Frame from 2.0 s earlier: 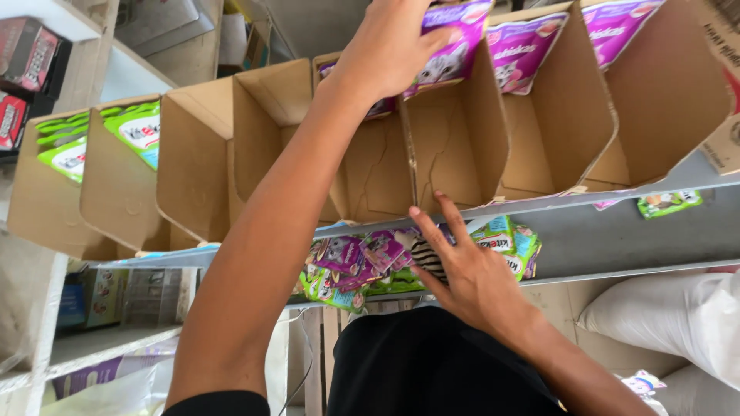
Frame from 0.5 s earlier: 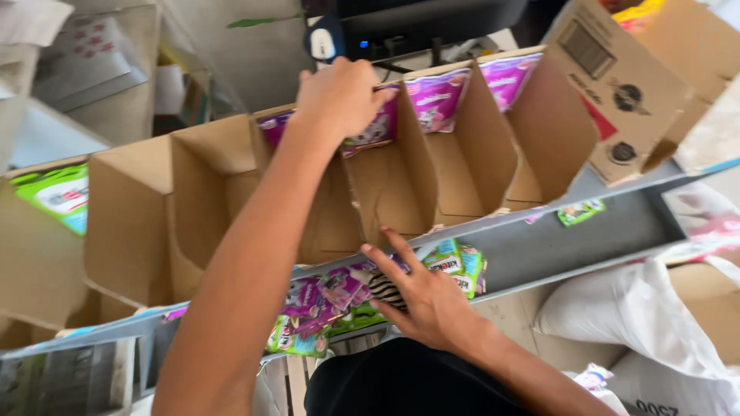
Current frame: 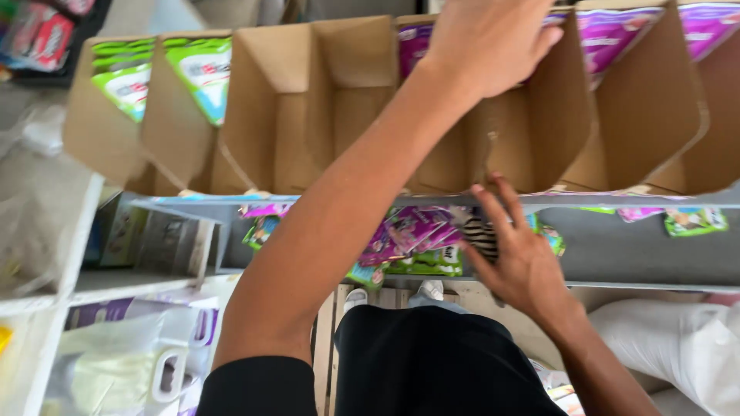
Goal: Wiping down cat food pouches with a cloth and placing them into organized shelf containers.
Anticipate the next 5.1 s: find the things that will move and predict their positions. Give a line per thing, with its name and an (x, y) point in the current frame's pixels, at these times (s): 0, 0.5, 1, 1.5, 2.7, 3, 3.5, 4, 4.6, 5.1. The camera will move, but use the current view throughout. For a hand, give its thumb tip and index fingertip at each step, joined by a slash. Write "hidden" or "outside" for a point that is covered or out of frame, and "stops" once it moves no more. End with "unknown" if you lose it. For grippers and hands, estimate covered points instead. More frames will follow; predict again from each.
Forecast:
purple Whiskas pouch: (550, 23) (347, 112) hidden hidden hidden hidden hidden hidden hidden hidden
striped grey cloth: (480, 237) (477, 255) (381, 354) (372, 412) (272, 376) (318, 349) (248, 360) (156, 307) (169, 301) (171, 316)
purple Whiskas pouch: (264, 210) (264, 210) (264, 210) (267, 202) (270, 238) (253, 249) (244, 298) (233, 288) (221, 275) (244, 265)
left hand: (550, 32)/(536, 9) (307, 139)/(306, 111) (226, 260)/(236, 251) (304, 191)/(297, 187) (247, 240)/(252, 229) (214, 261)/(230, 250) (191, 289)/(233, 286) (163, 272)/(194, 275) (163, 267)/(202, 268) (170, 275)/(214, 282)
right hand: (462, 247)/(479, 187) (468, 244)/(489, 193) (394, 327)/(385, 326) (385, 383)/(383, 373) (289, 414)/(271, 355) (329, 321)/(331, 301) (257, 347)/(252, 317) (139, 366)/(133, 320) (165, 324)/(168, 272) (166, 351)/(154, 300)

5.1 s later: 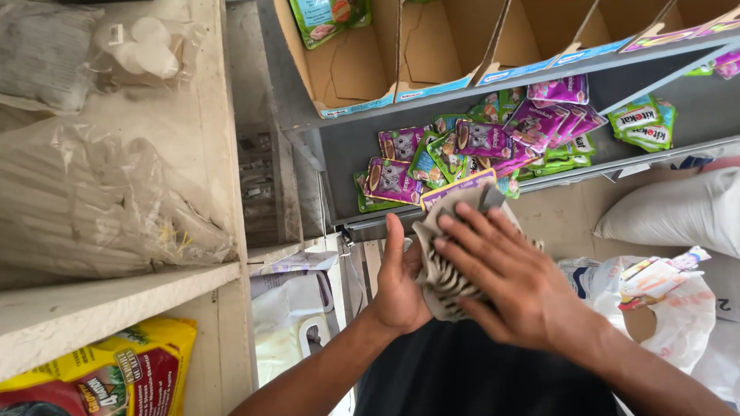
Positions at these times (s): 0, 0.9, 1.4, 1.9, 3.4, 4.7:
striped grey cloth: (462, 254) (481, 253) (598, 231) (519, 271) (463, 256) (456, 256)
purple Whiskas pouch: (459, 194) (433, 215) (461, 236) (468, 245) hidden (448, 190)
left hand: (388, 222)/(464, 212) (397, 220)/(467, 206) (387, 223)/(453, 199) (405, 220)/(479, 213) (389, 218)/(463, 211) (385, 228)/(459, 212)
right hand: (456, 298)/(439, 240) (483, 304)/(514, 224) (567, 246)/(578, 195) (541, 296)/(533, 204) (478, 285)/(484, 206) (437, 292)/(427, 227)

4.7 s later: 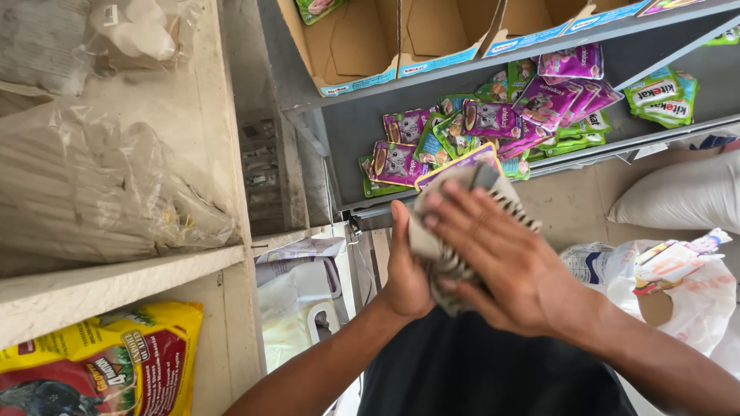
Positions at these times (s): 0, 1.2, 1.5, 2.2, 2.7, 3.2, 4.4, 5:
striped grey cloth: (465, 235) (468, 235) (470, 229) (468, 241) (474, 238) (482, 232) (479, 241) (470, 245)
purple Whiskas pouch: (457, 170) (445, 193) (447, 189) (469, 178) (453, 189) (447, 198) (453, 194) (456, 186)
right hand: (445, 272)/(436, 205) (459, 261)/(459, 200) (464, 261)/(466, 197) (454, 282)/(441, 218) (470, 275)/(464, 212) (471, 265)/(470, 203) (472, 284)/(462, 224) (466, 283)/(453, 227)

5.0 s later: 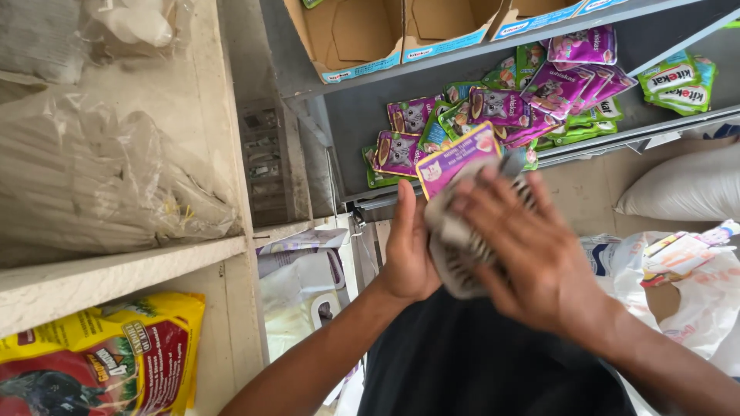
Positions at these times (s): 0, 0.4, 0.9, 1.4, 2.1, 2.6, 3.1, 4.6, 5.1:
striped grey cloth: (474, 229) (483, 220) (469, 268) (491, 247) (476, 251) (489, 225) (471, 241) (493, 204) (468, 211)
purple Whiskas pouch: (459, 168) (448, 172) (442, 178) (443, 182) (439, 178) (435, 180) (435, 177) (438, 177) (466, 166)
left hand: (402, 185)/(479, 180) (416, 185)/(455, 167) (409, 182)/(449, 153) (408, 180)/(460, 150) (402, 182)/(446, 157) (401, 179)/(450, 154) (401, 178)/(446, 155) (378, 173)/(448, 147) (404, 178)/(479, 166)
right hand: (470, 268)/(457, 210) (478, 271)/(471, 210) (477, 311)/(458, 251) (481, 289)/(475, 229) (475, 292)/(463, 234) (480, 275)/(469, 217) (477, 282)/(459, 226) (485, 246)/(482, 192) (458, 233)/(450, 171)

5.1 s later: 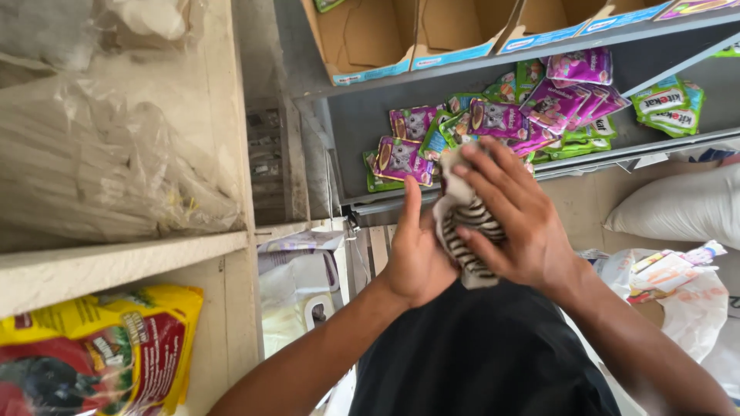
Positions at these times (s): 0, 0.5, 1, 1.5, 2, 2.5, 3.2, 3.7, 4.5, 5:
striped grey cloth: (469, 220) (466, 232) (472, 215) (486, 209) (474, 229) (495, 209) (479, 227) (491, 213) (559, 212) (475, 233)
purple Whiskas pouch: (470, 175) (499, 167) (448, 166) (458, 215) (481, 163) (460, 200) (480, 162) (459, 181) (469, 184) (490, 163)
left hand: (408, 184)/(482, 176) (405, 193)/(479, 187) (384, 185)/(475, 178) (398, 187)/(490, 179) (410, 189)/(495, 182) (404, 185)/(494, 179) (407, 186)/(491, 180) (413, 186)/(494, 178) (390, 175)/(484, 160) (408, 187)/(488, 183)
right hand: (458, 241)/(454, 179) (444, 260)/(444, 206) (461, 237)/(460, 185) (470, 227)/(471, 173) (461, 252)/(456, 195) (478, 229)/(485, 174) (465, 260)/(467, 202) (476, 235)/(479, 171) (540, 231)/(552, 171) (461, 248)/(456, 192)

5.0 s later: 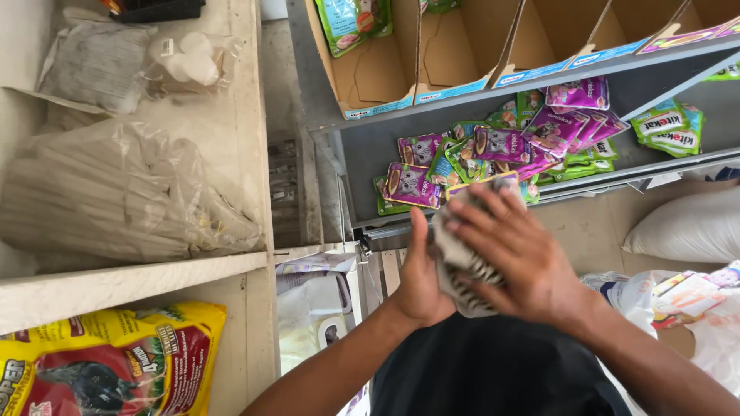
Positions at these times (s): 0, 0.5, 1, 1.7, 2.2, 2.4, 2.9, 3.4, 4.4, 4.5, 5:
striped grey cloth: (474, 254) (483, 245) (537, 240) (474, 251) (480, 251) (476, 239) (478, 259) (482, 260) (469, 258) (473, 247) (477, 270)
purple Whiskas pouch: (486, 188) (472, 186) (473, 230) (470, 195) (476, 184) (450, 207) (461, 198) (475, 196) (468, 190) (456, 203) (456, 201)
left hand: (411, 213)/(485, 207) (416, 221)/(486, 199) (453, 212)/(478, 206) (404, 219)/(477, 210) (408, 216)/(481, 204) (409, 217)/(477, 202) (403, 214)/(477, 199) (413, 215)/(487, 208) (409, 215)/(479, 204) (411, 215)/(478, 195) (402, 215)/(475, 199)
right hand: (462, 269)/(454, 216) (461, 269)/(479, 190) (529, 231)/(538, 221) (456, 287)/(445, 228) (463, 275)/(461, 211) (464, 265)/(464, 200) (474, 282)/(468, 224) (469, 292)/(459, 228) (459, 288)/(456, 225) (466, 267)/(472, 204) (471, 283)/(473, 221)

